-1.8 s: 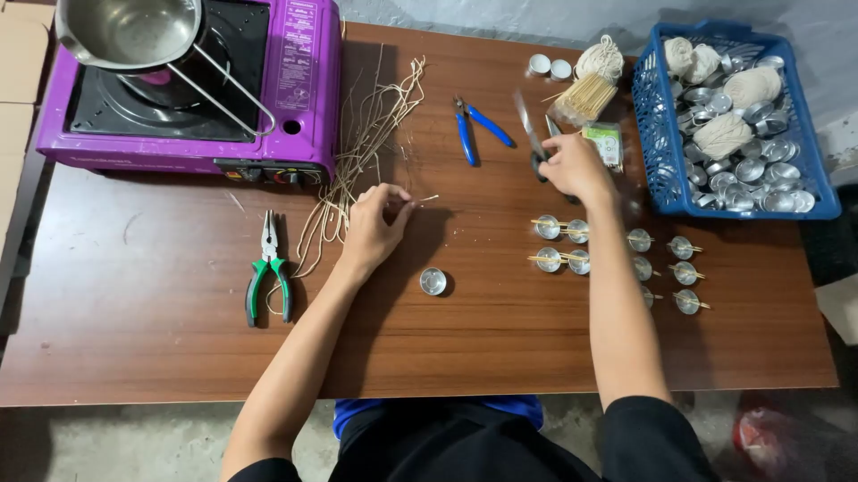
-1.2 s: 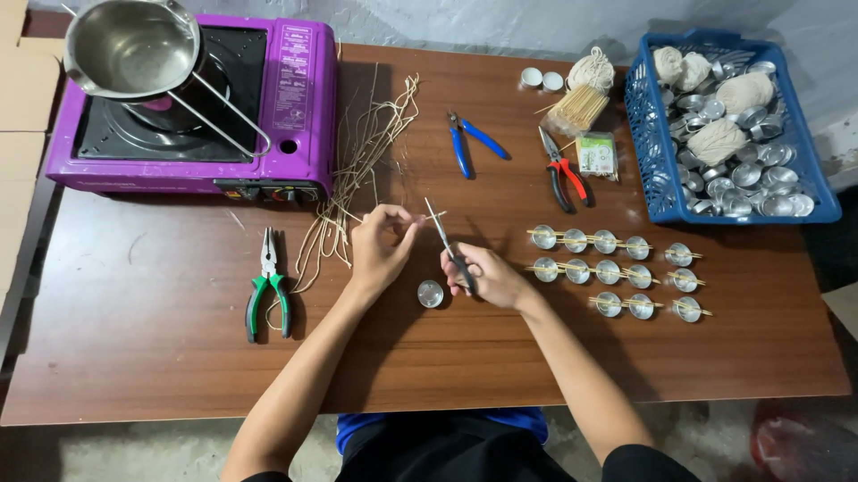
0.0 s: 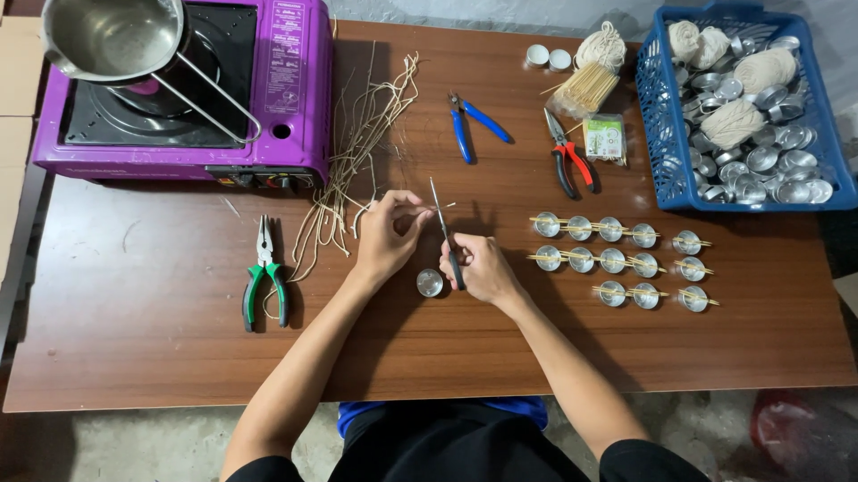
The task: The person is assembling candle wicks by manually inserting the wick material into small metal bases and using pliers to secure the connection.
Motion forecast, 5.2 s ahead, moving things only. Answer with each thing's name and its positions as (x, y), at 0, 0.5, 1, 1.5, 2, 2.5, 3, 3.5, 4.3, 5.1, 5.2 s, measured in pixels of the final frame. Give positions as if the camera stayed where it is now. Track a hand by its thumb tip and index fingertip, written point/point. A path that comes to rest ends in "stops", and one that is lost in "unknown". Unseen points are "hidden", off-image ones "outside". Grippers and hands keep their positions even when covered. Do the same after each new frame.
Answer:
black-handled scissors: (446, 240) (447, 239) (530, 164) (522, 132) (517, 138) stops
pair of wooden toothpicks: hidden hidden hidden hidden hidden hidden (629, 163) (643, 174) (445, 234) stops
length of waxed wick: (426, 210) (423, 205) (409, 209) (396, 212) stops
left hand: (430, 214)/(418, 202) (430, 209)/(416, 199) (401, 212)/(398, 211) (400, 208)/(391, 207) (400, 210)/(392, 206) (398, 211)/(393, 203) (398, 210)/(394, 202) (397, 209)/(392, 202) (441, 224)/(442, 219) (449, 233)/(447, 225) (443, 229)/(441, 218)
right hand: (438, 266)/(442, 264) (438, 263)/(441, 262) (518, 199)/(527, 179) (527, 159)/(527, 159) (623, 172)/(625, 165) (620, 162)/(619, 171) (624, 171)/(622, 175) (652, 200)/(653, 202) (455, 247)/(453, 241) (452, 244)/(452, 236) (456, 239)/(453, 234)

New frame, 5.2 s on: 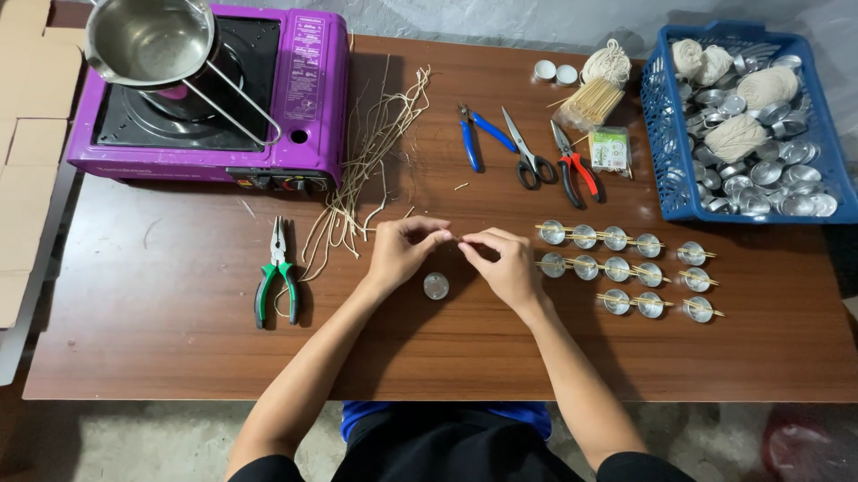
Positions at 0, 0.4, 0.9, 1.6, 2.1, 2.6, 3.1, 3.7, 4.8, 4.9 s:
blue-handled wire cutters: (479, 133) (479, 133) (479, 133) (472, 133) (476, 158) (462, 164) (461, 163) (457, 160) (452, 167) (453, 167)
left hand: (450, 234)/(449, 223) (425, 205)/(423, 196) (413, 172)/(408, 161) (427, 165)/(408, 155) (424, 157)/(415, 155) (418, 162)/(417, 162) stops
right hand: (463, 244)/(460, 239) (459, 255)/(462, 248) (446, 159)/(445, 147) (466, 159)/(496, 131) (473, 159)/(469, 170) (456, 165)/(462, 179) (459, 170)/(462, 180) (466, 169)/(468, 181) (450, 164)/(454, 186) (452, 165)/(453, 186)

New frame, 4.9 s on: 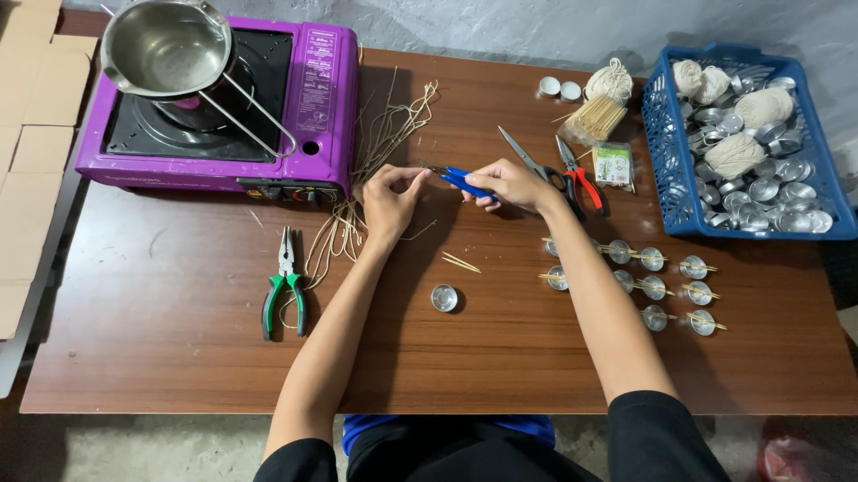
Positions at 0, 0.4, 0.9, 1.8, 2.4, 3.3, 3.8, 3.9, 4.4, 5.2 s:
blue-handled wire cutters: (464, 181) (463, 180) (464, 176) (518, 130) (467, 132) (478, 139) stops
pair of wooden toothpicks: (461, 262) (461, 262) (461, 262) (461, 262) (461, 262) (462, 258) (490, 227) stops
piece of thin wire: (430, 169) (430, 167) (422, 162) (424, 162) (415, 165) (437, 194) (470, 228) (477, 241) (480, 258) (480, 244)
left hand: (427, 175)/(424, 169) (428, 174)/(424, 168) (421, 169)/(418, 164) (421, 166)/(418, 163) (414, 170)/(409, 163) (438, 196)/(435, 191) (471, 220)/(468, 211) (483, 229)/(481, 221) (485, 222)/(483, 215) (483, 220)/(490, 210)
right hand: (461, 179)/(461, 199) (461, 182)/(462, 199) (456, 165)/(469, 196) (531, 113)/(498, 127) (456, 155)/(483, 120) (464, 263)/(473, 260) (488, 233)/(486, 234) (487, 234)/(486, 232) (489, 228)/(488, 223) (500, 222)/(496, 211)

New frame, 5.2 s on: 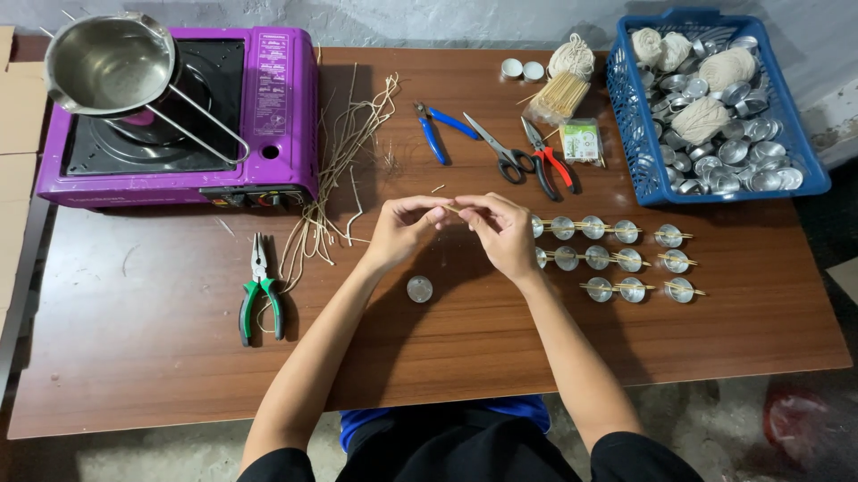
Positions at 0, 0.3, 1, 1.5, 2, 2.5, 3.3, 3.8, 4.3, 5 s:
piece of thin wire: (445, 233) (444, 222) (444, 211) (446, 209) hidden hidden hidden hidden hidden hidden
left hand: (447, 209)/(453, 198) (447, 212)/(446, 202) (446, 216)/(425, 203) (442, 217)/(417, 206) (456, 205)/(432, 192) (450, 208)/(428, 186) (451, 207)/(429, 192) (450, 211)/(421, 195) (453, 225)/(433, 199) (437, 218)/(437, 216)
right hand: (462, 209)/(456, 199) (457, 212)/(450, 202) (459, 212)/(452, 202) (462, 210)/(452, 203) (465, 205)/(450, 204) (460, 206)/(449, 202) (456, 208)/(449, 202) (456, 209)/(449, 203) (464, 205)/(461, 204) (448, 221)/(452, 224)

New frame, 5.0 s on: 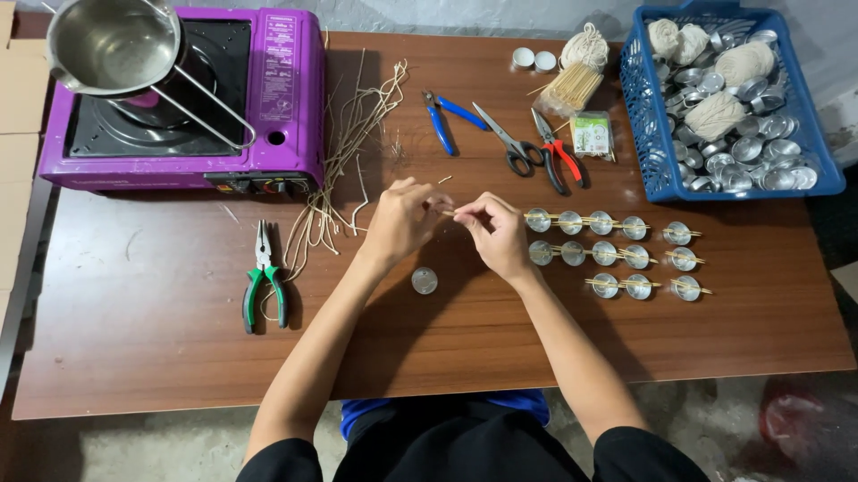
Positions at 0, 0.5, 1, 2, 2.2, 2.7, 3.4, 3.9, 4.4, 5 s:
pair of wooden toothpicks: (450, 213) (454, 203) (448, 221) (457, 223) (447, 227) (457, 203) (444, 229) (454, 204) (455, 211) (456, 217)

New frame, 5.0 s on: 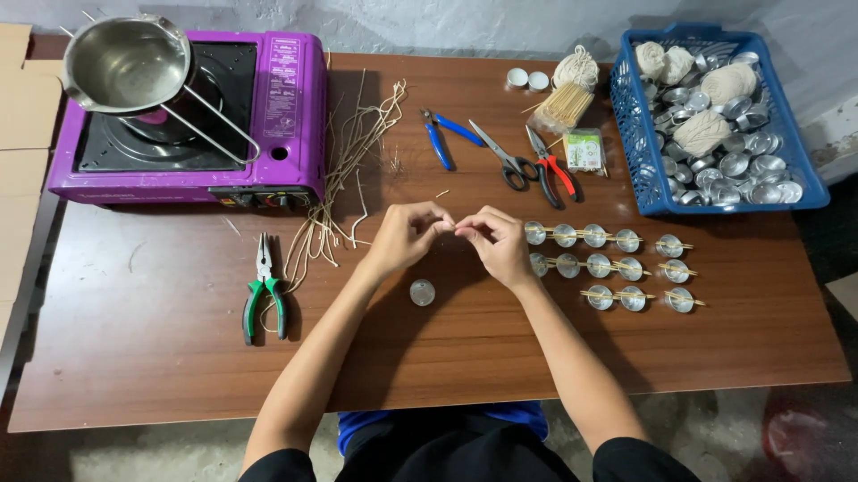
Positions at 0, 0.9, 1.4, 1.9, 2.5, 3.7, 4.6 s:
red and black pliers: (548, 165) (548, 165) (548, 165) (548, 165) (548, 165) (552, 156) (461, 231)
pair of wooden toothpicks: (454, 228) (456, 223) (455, 219) (453, 216) (441, 214) (442, 193) (435, 195)
left hand: (454, 225)/(453, 221) (457, 224)/(455, 221) (453, 219)/(452, 220) (448, 213)/(447, 212) (439, 203)/(437, 200) (436, 195)/(425, 179) (432, 195)/(414, 174)
right hand: (455, 228)/(457, 230) (460, 219)/(458, 220) (456, 222)/(458, 215) (456, 222)/(456, 214) (480, 207)/(488, 193) (557, 177)/(552, 180) (462, 247)/(475, 252)

